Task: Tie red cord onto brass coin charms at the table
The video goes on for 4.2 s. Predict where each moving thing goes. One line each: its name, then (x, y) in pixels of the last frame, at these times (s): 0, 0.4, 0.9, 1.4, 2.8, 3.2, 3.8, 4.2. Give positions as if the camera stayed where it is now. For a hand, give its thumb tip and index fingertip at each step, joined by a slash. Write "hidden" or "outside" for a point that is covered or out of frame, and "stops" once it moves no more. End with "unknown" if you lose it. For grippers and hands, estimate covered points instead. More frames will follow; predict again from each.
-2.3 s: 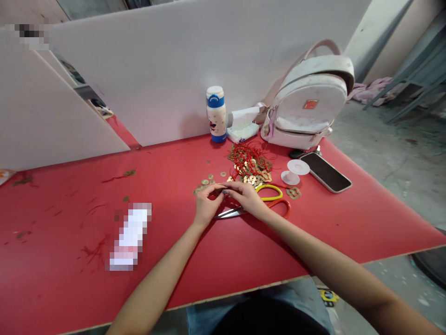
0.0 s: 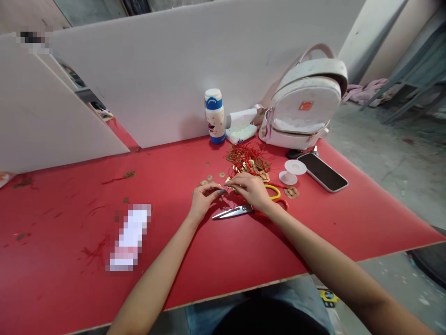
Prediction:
brass coin charm with red cord: (223, 190) (219, 189) (221, 188) (217, 186) (227, 200) (221, 191) (216, 188) (215, 186)
left hand: (225, 190)/(223, 190) (223, 187)/(221, 188) (221, 187)/(222, 187) (216, 183)/(216, 183) (229, 190)/(230, 201) (221, 187)/(227, 186) (216, 184)/(215, 180) (217, 184)/(215, 185)
right hand: (231, 184)/(224, 186) (267, 151)/(257, 153) (241, 172)/(233, 165) (230, 180)/(231, 193) (234, 178)/(235, 187) (239, 172)/(242, 182) (236, 181)/(238, 188) (234, 182)/(235, 188)

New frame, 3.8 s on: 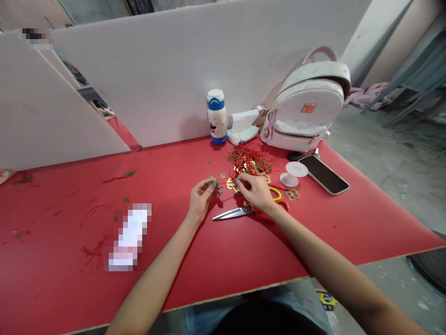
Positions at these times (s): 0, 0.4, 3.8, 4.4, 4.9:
brass coin charm with red cord: (217, 189) (216, 186) (227, 187) (227, 187) (223, 188)
right hand: (237, 182)/(239, 189) (235, 183)/(236, 189) (231, 183)/(231, 190) (232, 184)/(231, 189) (229, 186)/(227, 191)

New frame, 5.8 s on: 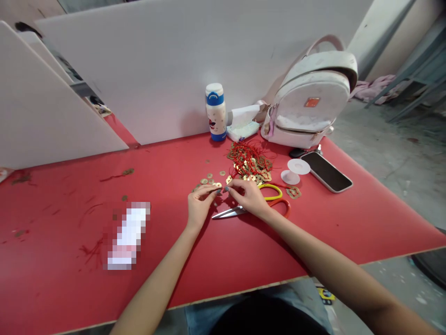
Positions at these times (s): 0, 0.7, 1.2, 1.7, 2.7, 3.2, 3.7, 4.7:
brass coin charm with red cord: (221, 191) (220, 191) (220, 192) (216, 191) (213, 191) (200, 187) (192, 192) (212, 186)
left hand: (219, 190)/(220, 187) (220, 189)/(219, 188) (221, 191)/(219, 189) (219, 189)/(216, 189) (217, 190)/(212, 188) (201, 182)/(199, 179) (188, 179)/(185, 176) (209, 187)/(211, 186)
right hand: (227, 189)/(226, 194) (227, 185)/(227, 194) (224, 191)/(224, 195) (226, 193)/(226, 196) (230, 185)/(230, 191) (290, 188)/(278, 183) (266, 182)/(271, 188) (221, 185)/(219, 183)

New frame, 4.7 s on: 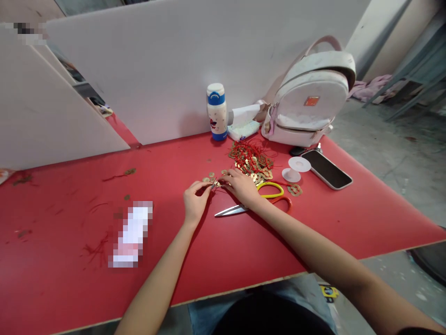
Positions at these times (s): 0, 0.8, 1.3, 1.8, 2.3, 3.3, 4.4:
left hand: (211, 186)/(213, 184) (211, 186)/(215, 185) (214, 187)/(217, 186) (217, 187)/(217, 185) (219, 188)/(218, 185) (218, 191)/(219, 180) (212, 184)/(209, 181)
right hand: (222, 184)/(221, 182) (224, 176)/(223, 180) (222, 178)/(220, 181) (218, 185)/(213, 183) (218, 184)/(216, 183) (257, 156)/(251, 161) (215, 188)/(217, 190)

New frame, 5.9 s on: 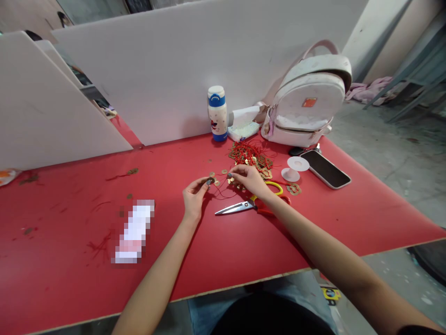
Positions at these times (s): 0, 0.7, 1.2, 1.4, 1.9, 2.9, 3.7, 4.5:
right hand: (229, 174)/(229, 177) (223, 184)/(222, 184) (222, 181)/(222, 182) (221, 181)/(221, 182) (221, 181)/(220, 183) (219, 181)/(218, 183) (269, 150)/(272, 151) (224, 177)/(225, 186)

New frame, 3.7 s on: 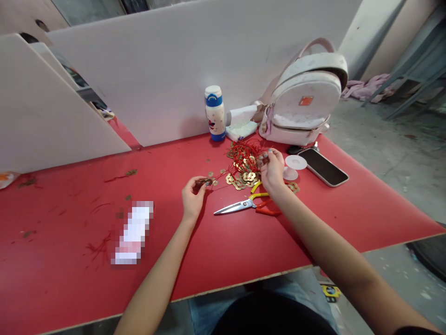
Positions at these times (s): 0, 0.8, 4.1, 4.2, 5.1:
brass coin charm with red cord: (204, 182) (213, 183) (231, 183) (229, 183) (215, 197)
right hand: (266, 149)/(270, 150) (222, 177)/(224, 186) (228, 171)/(232, 181) (226, 174)/(230, 184) (232, 171)/(236, 181)

